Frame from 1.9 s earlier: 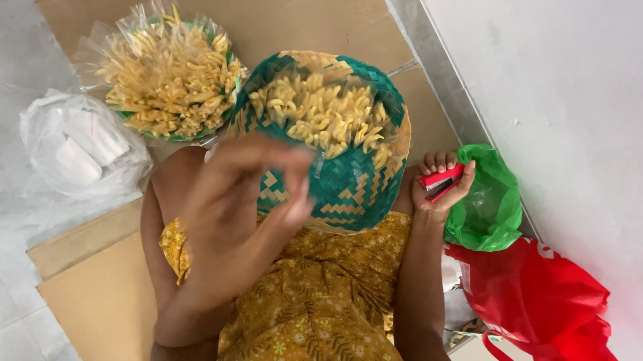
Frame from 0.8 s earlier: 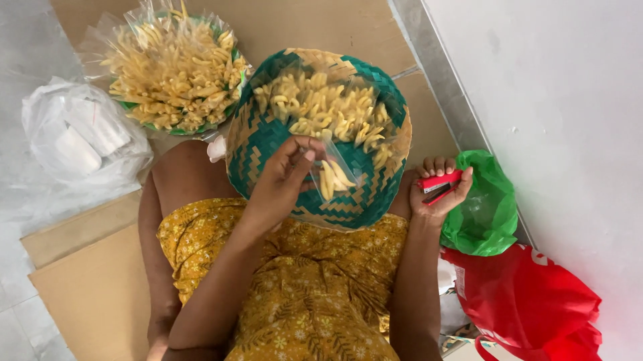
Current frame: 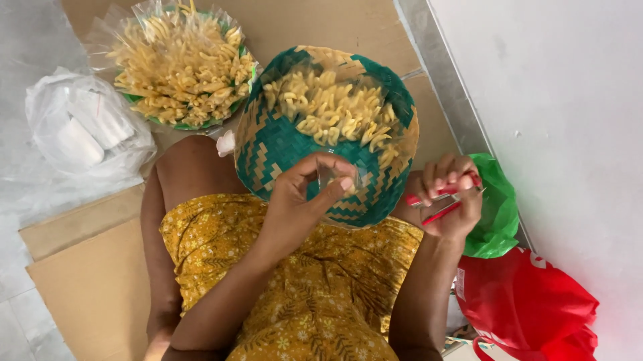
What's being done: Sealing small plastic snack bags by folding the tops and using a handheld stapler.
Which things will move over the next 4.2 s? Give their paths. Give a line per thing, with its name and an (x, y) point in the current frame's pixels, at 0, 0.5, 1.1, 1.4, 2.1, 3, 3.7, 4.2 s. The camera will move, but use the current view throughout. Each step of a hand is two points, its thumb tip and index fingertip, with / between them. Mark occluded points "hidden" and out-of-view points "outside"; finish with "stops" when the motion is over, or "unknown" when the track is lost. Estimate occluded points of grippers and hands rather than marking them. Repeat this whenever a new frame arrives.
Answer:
red stapler: (442, 198) (384, 192) (385, 186) (384, 188) (420, 242) (423, 224) (440, 216) (417, 223)
small clear snack bag: (340, 180) (334, 190) (330, 192) (333, 194) (356, 202) (361, 211) (377, 207) (364, 207)
left hand: (350, 180)/(354, 173) (336, 185)/(337, 177) (315, 178)/(321, 168) (315, 183)/(338, 187) (351, 220)/(353, 210) (357, 235)/(360, 220) (362, 226)/(369, 216) (360, 223)/(369, 211)
right hand: (469, 177)/(456, 180) (345, 185)/(352, 181) (352, 174)/(357, 179) (350, 174)/(355, 177) (489, 324)/(442, 227) (511, 269)/(437, 218) (520, 270)/(460, 204) (473, 279)/(443, 214)

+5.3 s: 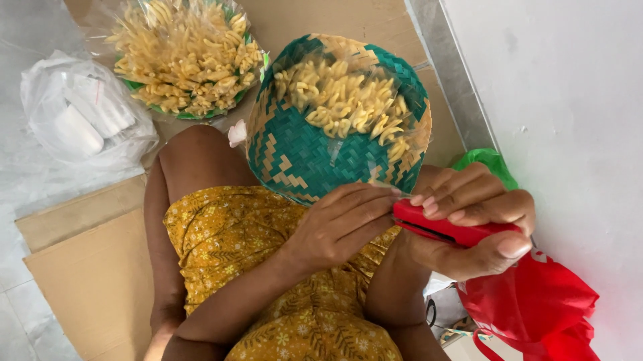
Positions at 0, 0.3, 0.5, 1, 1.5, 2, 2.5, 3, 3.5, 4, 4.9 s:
red stapler: (452, 226) (477, 219) (507, 201) (468, 196) (467, 192) (468, 193) (468, 191) (467, 191) (463, 190) (456, 188) (457, 190)
small clear snack bag: (390, 193) (389, 187) (361, 179) (178, 115) (187, 115) (192, 74) (196, 66) hidden hidden hidden hidden
left hand: (390, 225)/(399, 212) (377, 204)/(384, 192) (360, 188)/(363, 177) (165, 117)/(95, 95) (171, 125)/(165, 123) (202, 75)/(201, 65) (212, 72)/(214, 74) (201, 86)/(207, 71) (206, 154)/(198, 164) (334, 130)/(341, 121) (336, 150)/(339, 142)
right hand: (521, 252)/(472, 223) (550, 293)/(502, 206) (594, 232)/(529, 189) (498, 189)/(483, 186) (502, 181)/(480, 179) (504, 180)/(481, 180) (502, 179)/(481, 178) (501, 181)/(479, 179) (499, 181)/(476, 181) (492, 179)/(471, 179) (492, 180)/(471, 180)

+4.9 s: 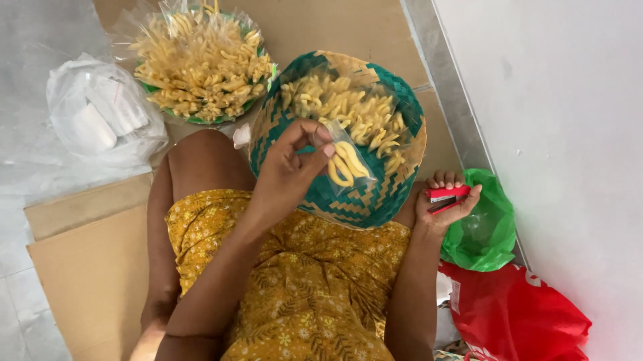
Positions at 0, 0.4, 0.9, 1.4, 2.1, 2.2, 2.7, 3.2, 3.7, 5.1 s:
red stapler: (447, 198) (442, 202) (401, 195) (405, 202) (416, 207) (416, 209) (470, 239) (463, 232) (456, 225) (455, 230)
small clear snack bag: (346, 160) (349, 176) (354, 205) (355, 207) (350, 200) (353, 203) (388, 219) (389, 222) (394, 219) (389, 212)
left hand: (324, 146)/(328, 139) (342, 166)/(345, 162) (351, 199)/(361, 192) (351, 190)/(345, 178) (364, 196)/(362, 190) (368, 207)/(366, 200) (378, 227)/(377, 223) (381, 241)/(385, 232) (386, 234)/(386, 228) (389, 235)/(393, 227)
right hand: (482, 189)/(461, 188) (479, 185)/(462, 186) (363, 186)/(369, 181) (374, 178)/(378, 188) (407, 185)/(393, 189) (455, 194)/(421, 190) (559, 309)/(484, 229) (549, 277)/(463, 226) (534, 233)/(468, 222) (519, 248)/(464, 225)

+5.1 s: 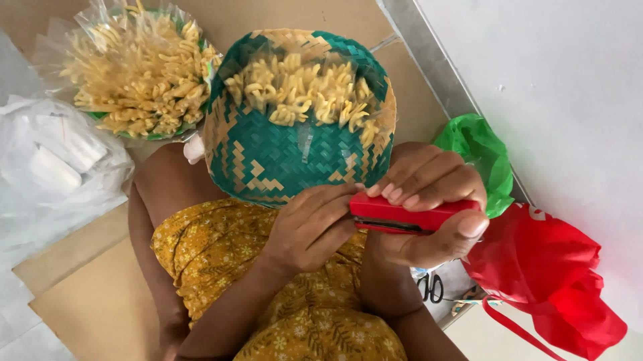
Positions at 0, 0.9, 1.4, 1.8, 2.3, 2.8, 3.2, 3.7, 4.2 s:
red stapler: (410, 215) (479, 178) (450, 173) (452, 169) (449, 168) (451, 166) stops
small clear snack bag: (354, 199) (329, 176) (97, 142) (112, 151) (145, 101) (153, 88) hidden hidden hidden
left hand: (360, 223)/(360, 215) (337, 187)/(327, 184) (88, 148)/(62, 149) (103, 157)/(96, 159) (159, 96)/(153, 96) (170, 96)/(171, 97) (172, 97)/(167, 83) (172, 98)/(173, 92) (166, 91)/(151, 61)
right hand: (477, 223)/(420, 206) (562, 179)/(494, 162) (481, 156)/(462, 151) (482, 148)/(462, 145) (478, 146)/(458, 143) stops

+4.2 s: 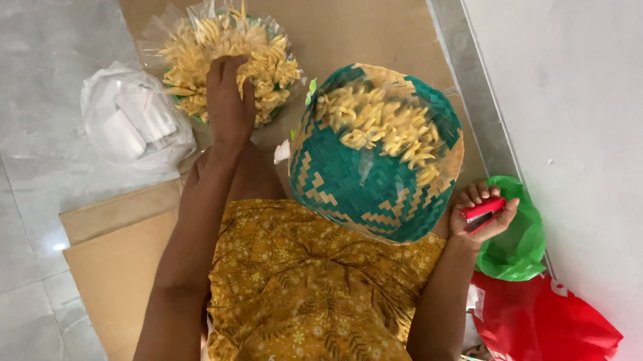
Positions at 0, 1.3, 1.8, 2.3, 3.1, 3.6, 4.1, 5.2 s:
red stapler: (482, 213) (480, 217) (490, 209) (486, 212) (474, 216) (475, 217) (475, 221) (464, 238)
small clear snack bag: hidden (362, 170) (370, 171) (383, 196) (404, 214) (408, 216) (401, 219) (395, 226)
left hand: (247, 86)/(246, 58) (370, 161)/(376, 138) (381, 170)/(382, 153) (400, 212)/(390, 170) (409, 221)/(406, 208) (410, 224)/(408, 210) (413, 229)/(414, 215) (406, 225)/(409, 215)
right hand: (517, 201)/(497, 195) (514, 204)/(496, 199) (529, 200)/(505, 197) (568, 252)/(509, 200) (555, 241)/(496, 207) (558, 237)/(496, 210) (539, 213)/(505, 212) (535, 289)/(483, 240)

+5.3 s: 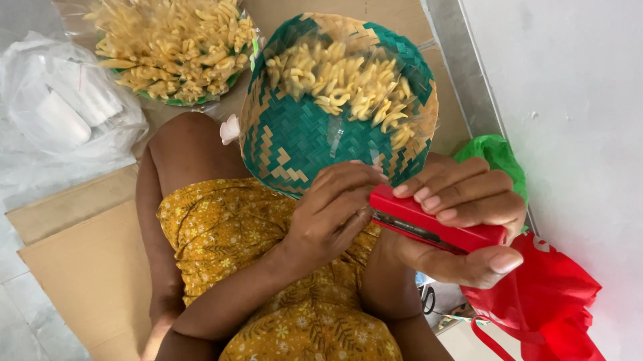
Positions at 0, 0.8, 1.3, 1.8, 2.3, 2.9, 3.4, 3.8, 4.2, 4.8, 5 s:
red stapler: (434, 222) (433, 218) (430, 208) (506, 197) (463, 192) (466, 184) stops
small clear snack bag: (366, 209) (363, 211) (368, 206) (299, 152) (170, 155) (129, 123) (146, 81) (183, 50) hidden hidden hidden
left hand: (378, 204)/(377, 199) (381, 214)/(380, 202) (382, 214)/(378, 201) (304, 159)/(297, 153) (151, 156)/(147, 137) (116, 134)/(96, 125) (156, 78)/(146, 65) (195, 67)/(197, 60) (200, 55)/(202, 55) (208, 52)/(205, 53) (196, 45)/(203, 23)
right hand: (517, 273)/(455, 223) (507, 241)/(450, 216) (496, 212)/(451, 201) (590, 223)/(533, 186) (495, 178)/(477, 178) (496, 165)/(479, 168) (499, 166)/(481, 169) stops

